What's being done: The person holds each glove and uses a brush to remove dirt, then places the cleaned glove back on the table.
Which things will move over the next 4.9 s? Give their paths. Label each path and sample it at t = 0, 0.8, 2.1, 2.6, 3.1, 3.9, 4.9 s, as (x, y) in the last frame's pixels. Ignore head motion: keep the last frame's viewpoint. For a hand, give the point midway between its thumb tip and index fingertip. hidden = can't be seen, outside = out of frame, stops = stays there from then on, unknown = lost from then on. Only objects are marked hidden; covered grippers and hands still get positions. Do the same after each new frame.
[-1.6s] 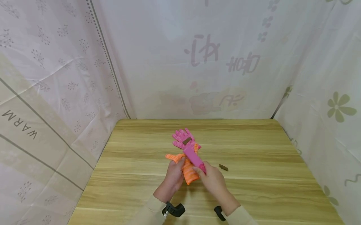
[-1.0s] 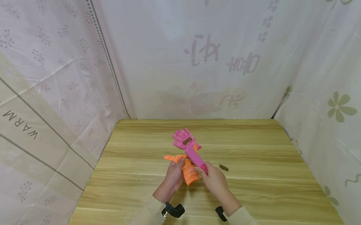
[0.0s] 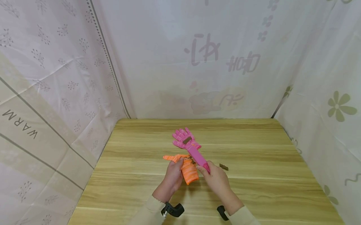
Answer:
left hand: (189, 158) (190, 156) (197, 157) (198, 159) (198, 161) (198, 164) (199, 166)

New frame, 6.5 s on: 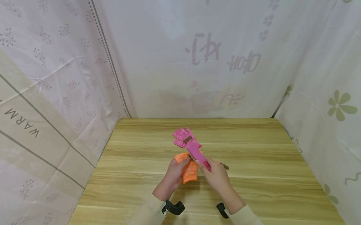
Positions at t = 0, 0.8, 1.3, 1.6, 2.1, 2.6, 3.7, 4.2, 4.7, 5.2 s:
pink brush: (199, 156) (200, 155) (202, 153) (195, 158) (195, 159) (196, 156) (203, 154) (205, 154) (208, 150) (199, 153)
small brown dirt clump: (190, 157) (195, 160) (193, 157) hidden hidden hidden (198, 157) (199, 156) (194, 157) (194, 158)
right hand: (207, 165) (207, 165) (209, 163) (202, 166) (203, 168) (204, 166) (211, 164) (213, 163) (214, 161) (206, 163)

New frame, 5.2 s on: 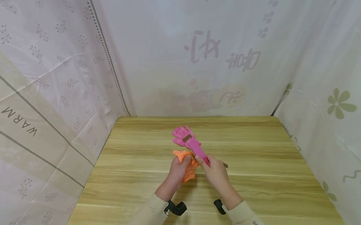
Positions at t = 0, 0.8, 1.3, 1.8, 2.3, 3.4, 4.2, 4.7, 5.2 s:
left hand: (199, 155) (193, 151) (191, 151) (191, 149) (195, 151) (192, 151) stops
right hand: (206, 161) (207, 165) (209, 166) (211, 162) (206, 165) (211, 165) stops

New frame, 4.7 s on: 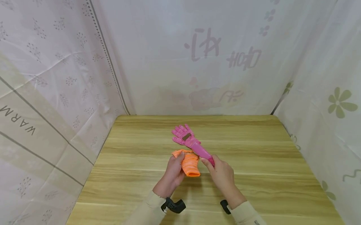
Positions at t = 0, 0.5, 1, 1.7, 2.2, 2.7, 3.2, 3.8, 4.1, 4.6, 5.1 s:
orange knit glove: (189, 161) (189, 161) (190, 160) (186, 159) (186, 160) (188, 160) (187, 161) (185, 159) (185, 159) (180, 158) (184, 161)
pink brush: (203, 153) (204, 152) (204, 151) (210, 148) (210, 148) (205, 150) (199, 154) (205, 156) (207, 155) (216, 154) (214, 153)
small brown dirt clump: hidden hidden hidden (205, 150) (204, 151) (199, 152) (192, 157) (196, 158) (198, 158) (179, 151) (161, 145)
left hand: (191, 151) (192, 151) (193, 151) (190, 148) (192, 149) (194, 150) (193, 149) (190, 148) (189, 147) (184, 148) (190, 151)
right hand: (213, 164) (213, 162) (213, 161) (217, 158) (217, 158) (212, 160) (209, 165) (215, 165) (217, 165) (225, 163) (220, 164)

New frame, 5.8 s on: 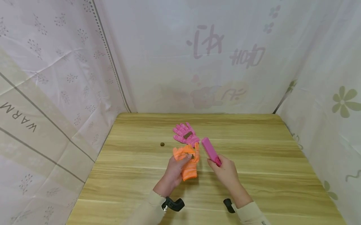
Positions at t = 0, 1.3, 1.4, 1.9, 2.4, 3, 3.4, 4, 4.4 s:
orange knit glove: (188, 159) (151, 155) (151, 155) (150, 154) (151, 151) stops
pink brush: (211, 151) (218, 155) (218, 155) (219, 155) (219, 155) (221, 155) (219, 150) (210, 143) (209, 141)
left hand: (197, 153) (157, 151) (156, 151) (151, 150) (152, 148) (153, 142) (172, 136) (194, 142) (197, 147)
right hand: (218, 163) (225, 167) (225, 167) (226, 167) (227, 167) (229, 167) (228, 162) (220, 153) (218, 152)

